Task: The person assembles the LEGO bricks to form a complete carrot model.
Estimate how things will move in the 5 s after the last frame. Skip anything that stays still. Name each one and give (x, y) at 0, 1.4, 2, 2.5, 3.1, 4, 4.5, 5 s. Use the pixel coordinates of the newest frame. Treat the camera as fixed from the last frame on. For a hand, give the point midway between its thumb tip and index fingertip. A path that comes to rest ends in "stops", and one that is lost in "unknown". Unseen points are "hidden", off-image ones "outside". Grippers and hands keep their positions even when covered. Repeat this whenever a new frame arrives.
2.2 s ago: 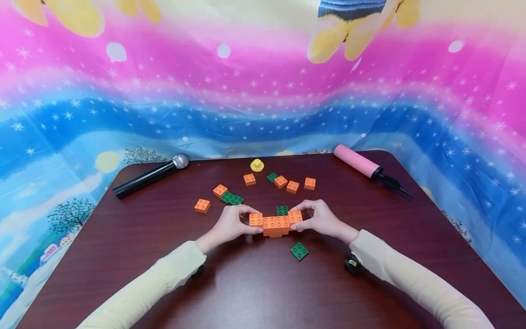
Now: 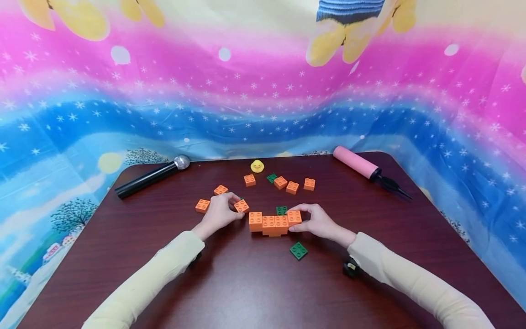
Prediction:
orange square LEGO brick: (241, 207) (267, 217) stops
left hand: (238, 207) (265, 218) (267, 219) (267, 220) (266, 221) stops
right hand: (284, 219) (283, 220) (283, 220) (283, 220) (283, 221) (283, 221) (284, 223) (299, 206)

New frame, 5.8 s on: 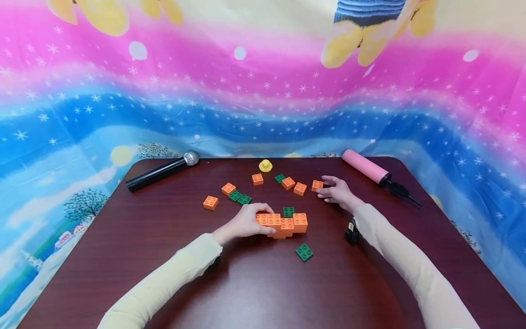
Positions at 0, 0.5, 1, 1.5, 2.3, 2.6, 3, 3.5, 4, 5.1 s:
orange square LEGO brick: (317, 186) (318, 186) (311, 192) (293, 206) (287, 217) (287, 218) (288, 219) (289, 218) (289, 218) hidden
right hand: (316, 183) (315, 185) (307, 191) (288, 204) (282, 216) (282, 217) (281, 219) (281, 219) (281, 220) (298, 186)

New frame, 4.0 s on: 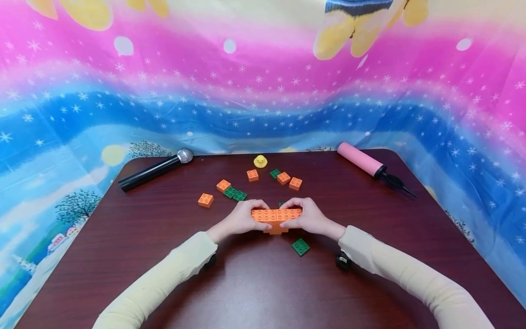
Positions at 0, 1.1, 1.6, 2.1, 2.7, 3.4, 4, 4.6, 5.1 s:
orange square LEGO brick: (295, 184) (295, 184) (295, 184) (296, 184) (295, 184) (293, 184) (280, 195) (268, 208) (270, 210)
right hand: (276, 216) (293, 182) (296, 179) (293, 182) (292, 184) (290, 182) (275, 195) (263, 207) (265, 209)

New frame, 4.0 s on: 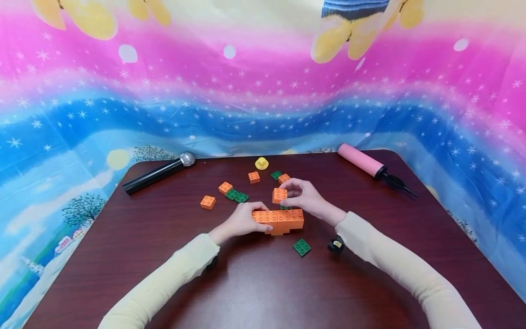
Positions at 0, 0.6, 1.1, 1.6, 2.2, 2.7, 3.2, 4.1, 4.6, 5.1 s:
orange square LEGO brick: (279, 196) (268, 208) (270, 211) (270, 211) stops
left hand: (267, 221) (268, 218) (266, 220) (262, 221) (263, 222) (263, 221) (262, 221) (256, 223) stops
right hand: (275, 196) (264, 208) (266, 210) (265, 210) (262, 210) (262, 211) stops

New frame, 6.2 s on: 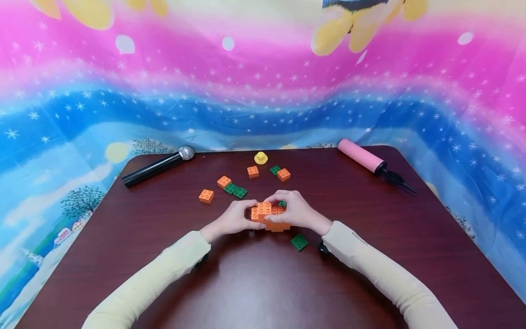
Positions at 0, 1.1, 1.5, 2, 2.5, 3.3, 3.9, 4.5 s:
orange LEGO carrot assembly: (275, 220) (274, 211) stops
orange square LEGO brick: (206, 196) (206, 196) (206, 196) (206, 196) (206, 195) (214, 193) (247, 184) (273, 198)
left hand: (260, 219) (258, 210) (257, 210) (238, 208) (206, 192) (210, 194) (244, 186) (271, 198)
right hand: (260, 212) (280, 209) stops

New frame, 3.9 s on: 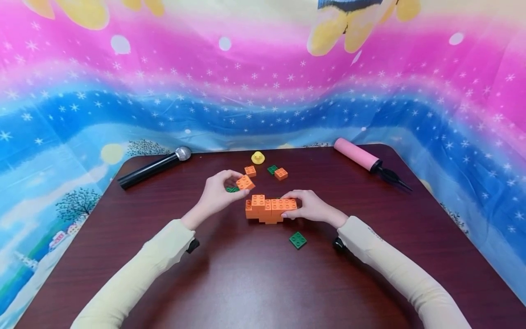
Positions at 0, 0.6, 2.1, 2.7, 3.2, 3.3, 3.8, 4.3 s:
orange square LEGO brick: (245, 184) (272, 197) (272, 200) stops
left hand: (242, 185) (269, 197) (269, 203) stops

